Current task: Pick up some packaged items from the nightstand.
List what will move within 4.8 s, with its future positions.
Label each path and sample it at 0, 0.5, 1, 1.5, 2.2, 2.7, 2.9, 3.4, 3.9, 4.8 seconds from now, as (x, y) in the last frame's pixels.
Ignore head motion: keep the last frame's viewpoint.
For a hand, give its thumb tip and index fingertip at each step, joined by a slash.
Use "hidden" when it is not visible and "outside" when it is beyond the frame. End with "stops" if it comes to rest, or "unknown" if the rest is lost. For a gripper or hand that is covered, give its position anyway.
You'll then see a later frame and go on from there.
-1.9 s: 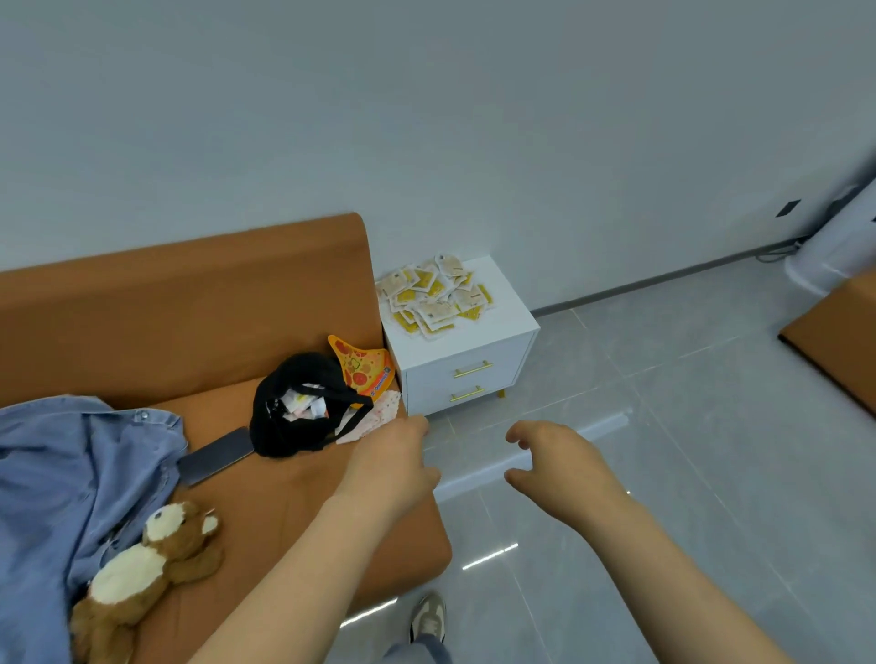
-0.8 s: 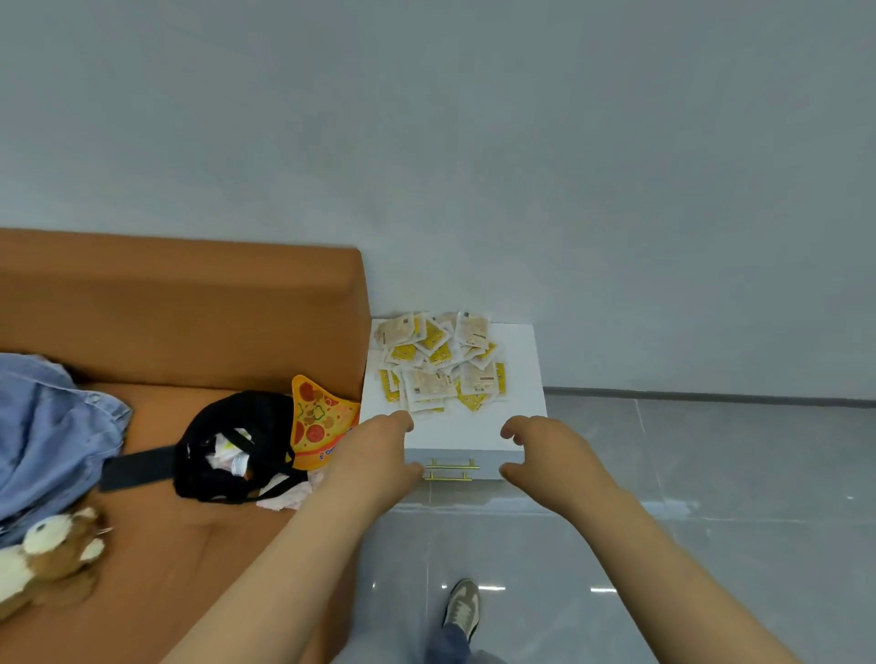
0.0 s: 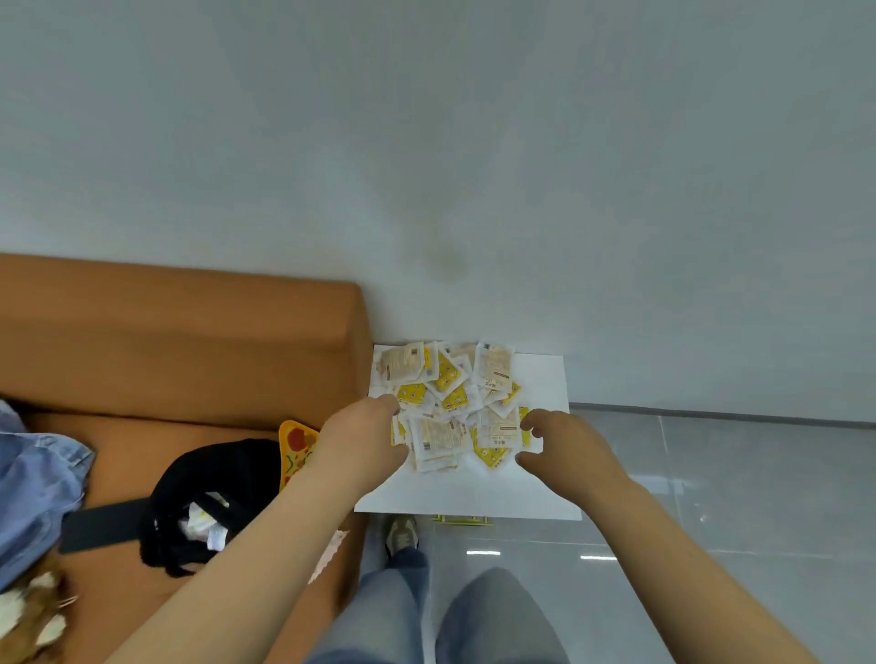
bunch of snack packets, loosely fanned: (407, 363) (407, 363) (407, 363) (409, 357) (422, 365) (424, 362) (426, 360) (420, 362) (419, 377) (413, 418)
bunch of yellow and white snack packets: (494, 368) (494, 368) (494, 368) (492, 362) (473, 364) (467, 362) (462, 362) (485, 366) (504, 364) (471, 394)
left hand: (407, 433)/(399, 395) (424, 393)/(411, 370) (446, 393)/(417, 359) (453, 396)/(418, 347) (430, 388)/(409, 350) (431, 380)/(418, 343) (422, 368)/(423, 345) (413, 360)/(419, 349) (412, 373)/(413, 376) (407, 394)/(410, 400)
right hand: (519, 447)/(520, 417) (512, 378)/(522, 361) (502, 381)/(514, 369) (483, 370)/(511, 365) (457, 375)/(492, 353) (457, 377)/(480, 349) (451, 378)/(478, 355) (472, 375)/(490, 369) (498, 371)/(509, 365) (480, 398)/(485, 386)

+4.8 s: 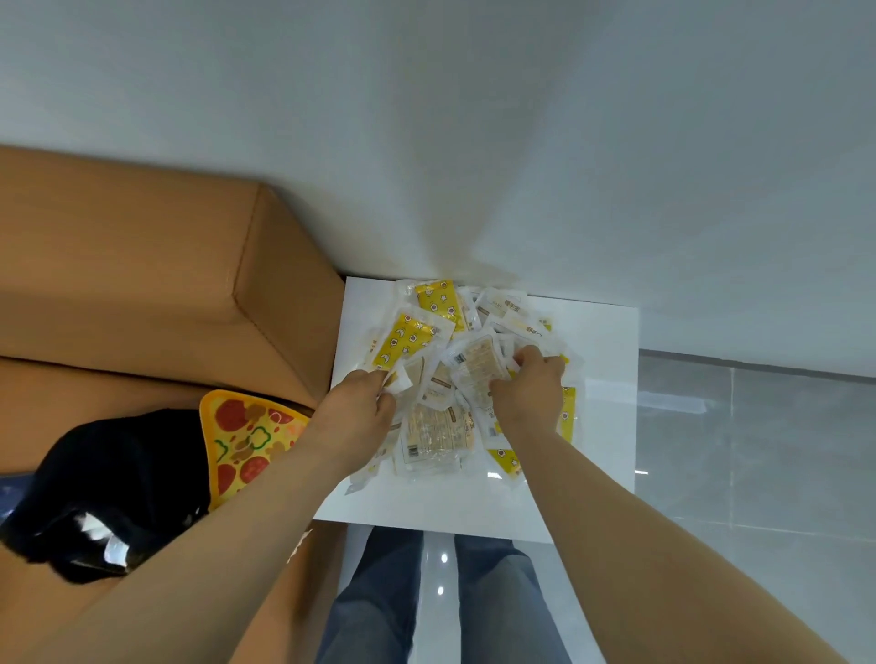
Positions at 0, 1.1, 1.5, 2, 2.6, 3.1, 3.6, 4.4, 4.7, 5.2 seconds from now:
bunch of snack packets, loosely fanned: (391, 418) (309, 636) outside outside hidden hidden hidden hidden hidden hidden
bunch of yellow and white snack packets: (490, 370) (520, 521) outside outside hidden hidden hidden hidden hidden hidden
left hand: (380, 385)/(384, 398) (282, 541)/(271, 603) outside outside unknown
right hand: (503, 382)/(513, 360) (535, 515)/(561, 531) outside outside unknown

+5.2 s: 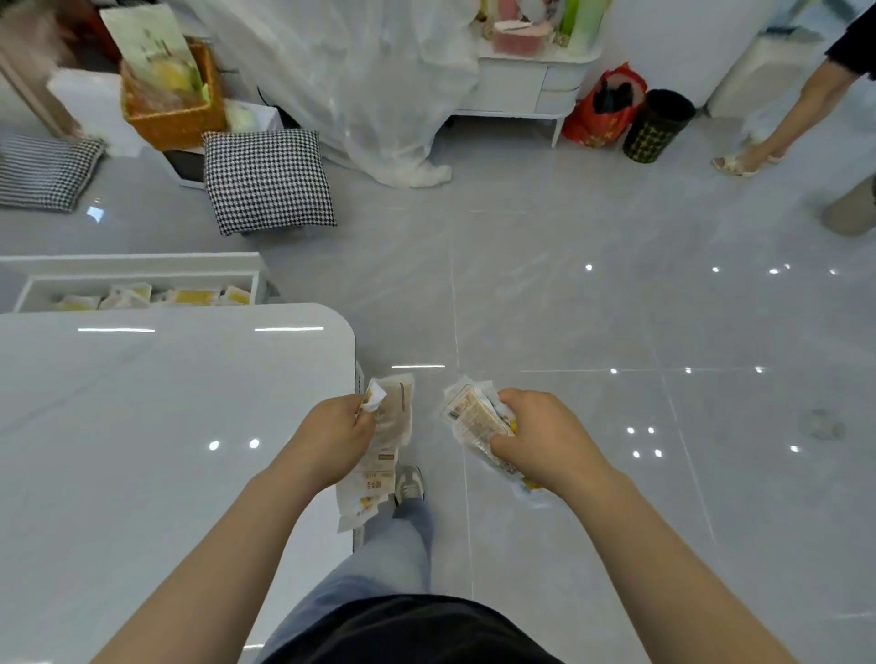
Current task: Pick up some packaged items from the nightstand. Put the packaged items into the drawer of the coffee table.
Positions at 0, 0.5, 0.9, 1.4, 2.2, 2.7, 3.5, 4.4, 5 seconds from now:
bunch of snack packets, loosely fanned: (381, 449) (348, 305) (350, 203) (311, 164) (189, 111) (156, 93) (56, 130) (85, 229) (124, 289)
bunch of yellow and white snack packets: (482, 424) (416, 261) (405, 157) (343, 98) (187, 48) (118, 29) (11, 98) outside (61, 290)
left hand: (365, 399)/(367, 428) (329, 269)/(332, 286) (326, 178)/(336, 188) (281, 152)/(293, 158) (152, 101)/(175, 114) (114, 94)/(142, 104) (25, 150)/(41, 140) (67, 241)/(86, 247) (132, 291)/(135, 301)
right hand: (497, 434)/(500, 432) (435, 266)/(432, 263) (419, 159)/(418, 158) (360, 105)/(359, 91) (203, 54)/(197, 36) (126, 35)/(118, 10) (6, 91)/(8, 97) outside (58, 288)/(48, 285)

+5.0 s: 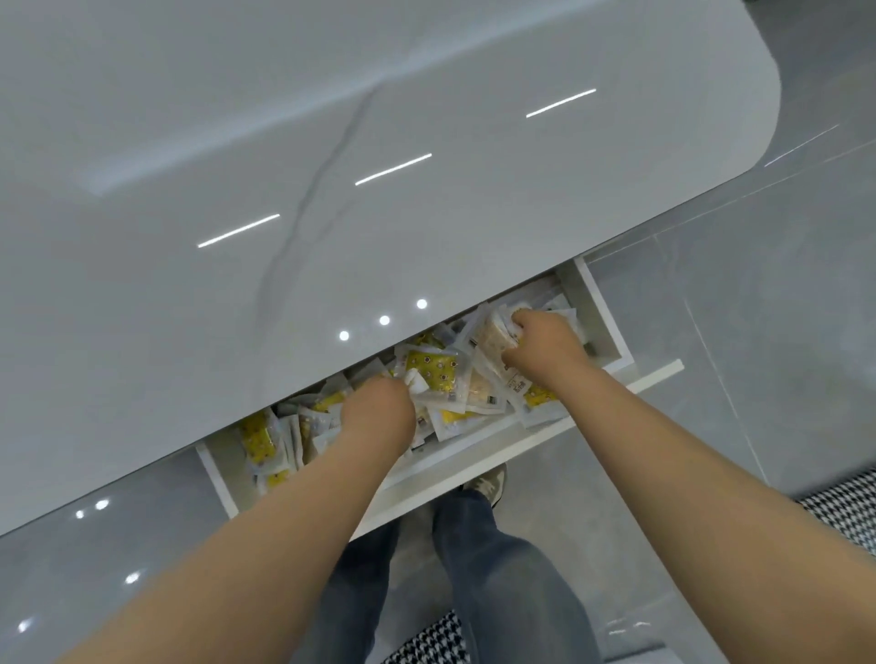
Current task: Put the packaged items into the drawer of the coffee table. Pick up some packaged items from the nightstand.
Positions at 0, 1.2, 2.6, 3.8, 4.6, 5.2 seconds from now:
bunch of snack packets, loosely fanned: (415, 404) (395, 406) hidden hidden hidden hidden
right hand: (512, 352)/(518, 347) (501, 418)/(491, 390) unknown

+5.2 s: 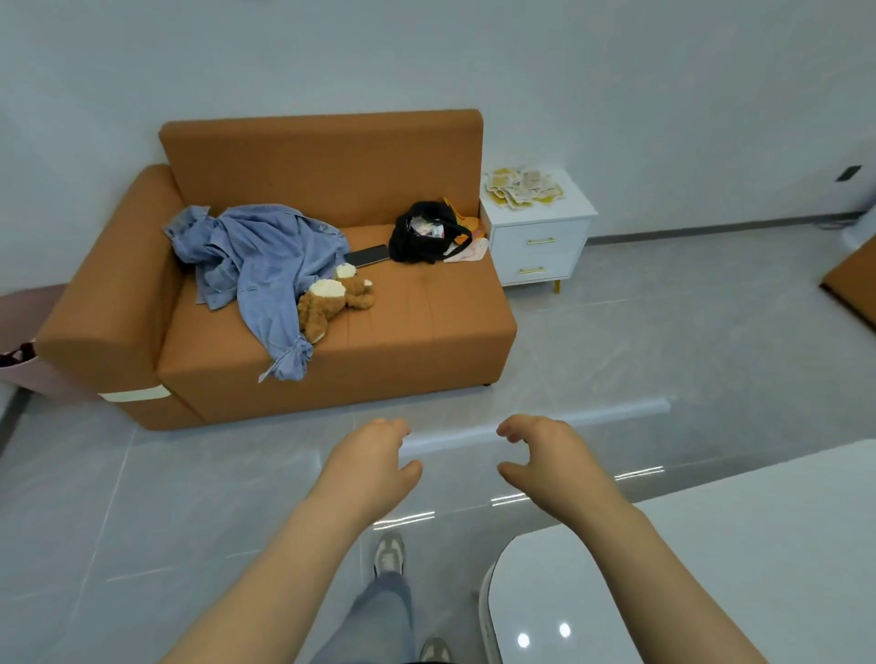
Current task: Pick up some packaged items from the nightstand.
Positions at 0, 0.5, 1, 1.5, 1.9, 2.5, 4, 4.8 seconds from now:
left hand: (420, 451)/(411, 421) (440, 288)/(437, 276) (489, 228)/(482, 224) (577, 181)/(569, 176) (591, 159)/(582, 156) (578, 120)/(569, 120) (527, 166)/(511, 169) (523, 187)/(503, 182)
right hand: (503, 457)/(496, 421) (505, 299)/(507, 281) (540, 239)/(542, 226) (623, 185)/(618, 176) (634, 162)/(629, 155) (616, 120)/(612, 116) (541, 159)/(543, 156) (530, 178)/(535, 174)

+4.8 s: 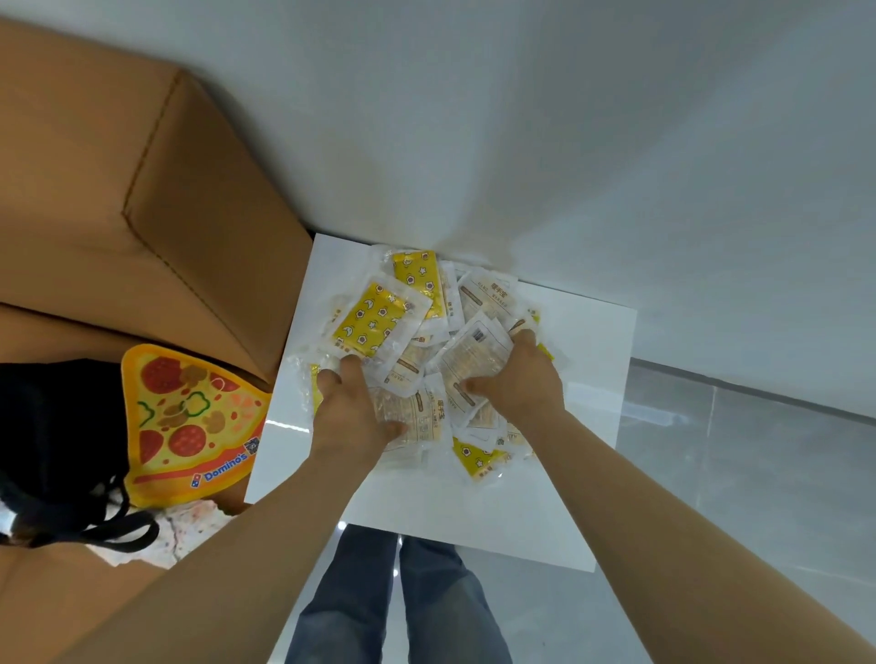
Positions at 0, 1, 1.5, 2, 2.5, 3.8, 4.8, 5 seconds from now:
stack of clear snack packets: (408, 416) (405, 434) (399, 443) (375, 490) outside hidden hidden hidden
small bunch of clear snack packets: (475, 360) (480, 387) (482, 400) (527, 429) outside hidden hidden hidden
left hand: (406, 423)/(361, 361) (399, 418)/(327, 390) (388, 416)/(369, 414) (340, 465)/(340, 450) outside unknown
right hand: (461, 381)/(507, 342) (470, 402)/(497, 385) (470, 413)/(496, 384) (524, 460)/(554, 428) outside unknown

